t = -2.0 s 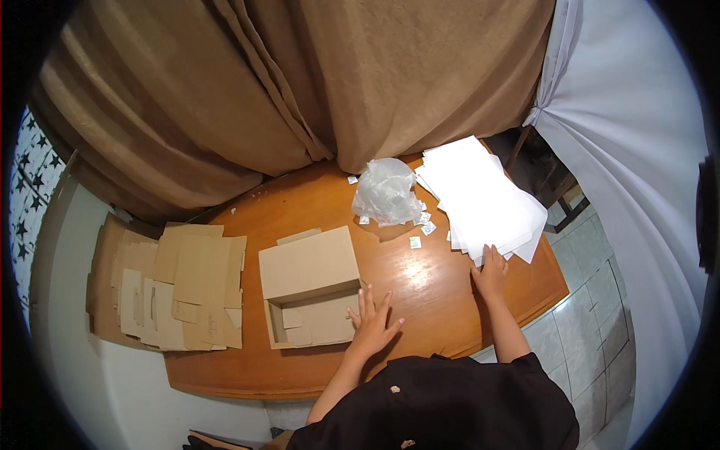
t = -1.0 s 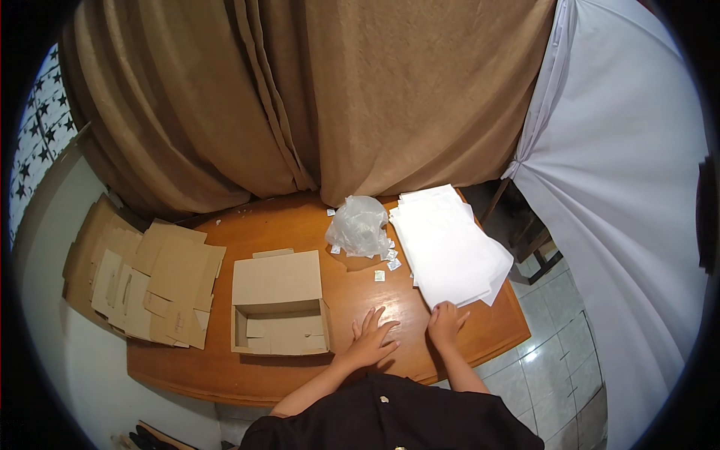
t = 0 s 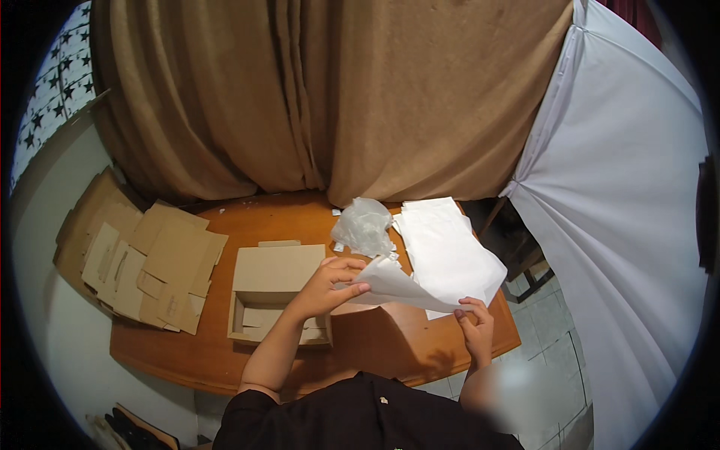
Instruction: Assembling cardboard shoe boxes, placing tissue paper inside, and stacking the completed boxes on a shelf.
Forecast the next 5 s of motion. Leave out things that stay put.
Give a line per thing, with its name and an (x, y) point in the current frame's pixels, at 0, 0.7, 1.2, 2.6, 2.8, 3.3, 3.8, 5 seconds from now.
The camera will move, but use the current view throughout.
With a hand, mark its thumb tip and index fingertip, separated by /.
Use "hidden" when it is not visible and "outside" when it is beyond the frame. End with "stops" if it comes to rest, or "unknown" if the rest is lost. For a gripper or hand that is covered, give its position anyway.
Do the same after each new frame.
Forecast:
white tissue paper sheet: (405, 288) (306, 239) (274, 194) (276, 311) (286, 320) (294, 323) (288, 326) (278, 315)
small white silica gel packet: (381, 275) (381, 275) (381, 275) (381, 275) (381, 275) (381, 275) hidden (360, 312)
left hand: (365, 290)/(368, 286) (264, 206)/(263, 215) (218, 165)/(226, 171) (262, 325)/(277, 320) (299, 339)/(307, 331) (307, 339)/(311, 331) (304, 327)/(302, 340) (282, 321)/(286, 298)
right hand: (456, 313)/(459, 308) (362, 210)/(367, 211) (347, 175)/(351, 175) (331, 357)/(326, 350) (329, 355)/(325, 348) (366, 321)/(370, 311) (382, 290)/(388, 275) (362, 315)/(366, 307)

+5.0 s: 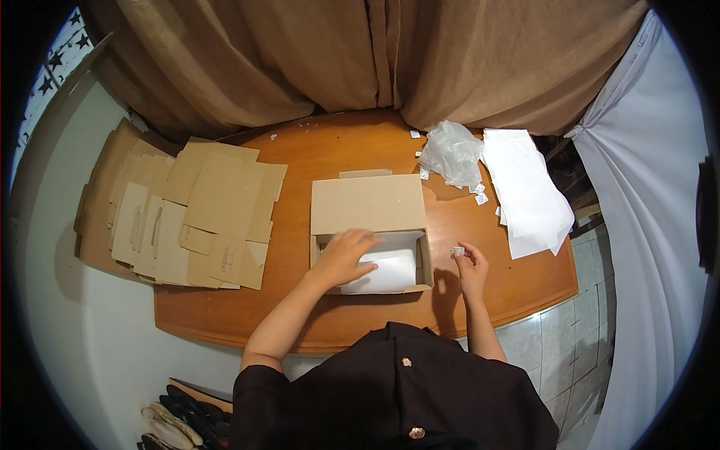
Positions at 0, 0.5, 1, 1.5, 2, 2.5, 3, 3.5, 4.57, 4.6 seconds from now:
brown cardboard shoe box with hinged lid: (370, 233) (370, 233) (370, 233) (369, 232) (372, 256) (371, 258) (373, 251) (374, 249) (341, 248) (337, 252)
white tissue paper sheet: (382, 265) (377, 270) (365, 272) (367, 277) (367, 277) hidden hidden hidden hidden hidden
small white silica gel packet: (457, 251) (440, 255) (376, 270) (376, 270) hidden hidden hidden hidden hidden hidden
left hand: (376, 266)/(381, 239) (352, 259)/(351, 258) (348, 280)/(346, 274) (338, 300)/(339, 294) (336, 291)/(294, 269) (347, 288)/(317, 267) (348, 280)/(322, 260) (346, 281)/(332, 266) (300, 260)/(293, 250) (292, 258)/(284, 247)
right hand: (456, 254)/(459, 245) (437, 258)/(442, 246) (393, 254)/(398, 233) (421, 198)/(437, 190) (410, 265)/(433, 235) (399, 292)/(421, 260) (403, 284)/(418, 260) (404, 283)/(413, 263) (406, 256)/(409, 247) (398, 267)/(400, 257)

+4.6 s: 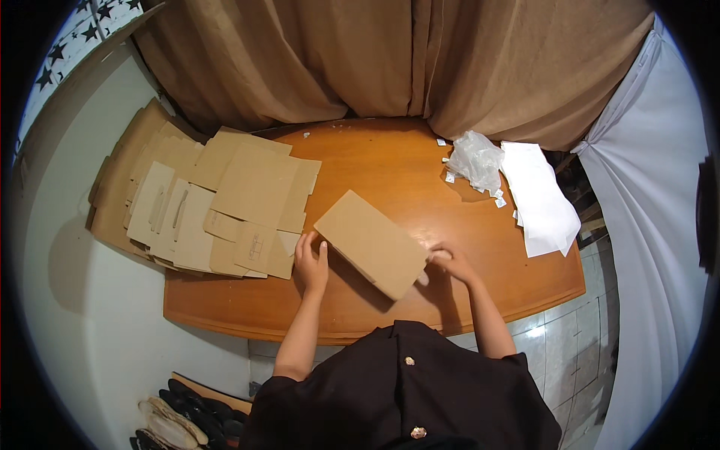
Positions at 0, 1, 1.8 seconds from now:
brown cardboard shoe box with hinged lid: (371, 244) (302, 389) hidden
left hand: (328, 246)/(320, 236) (336, 441)/(318, 421) unknown
right hand: (431, 260)/(431, 251) (381, 411)/(369, 384) unknown

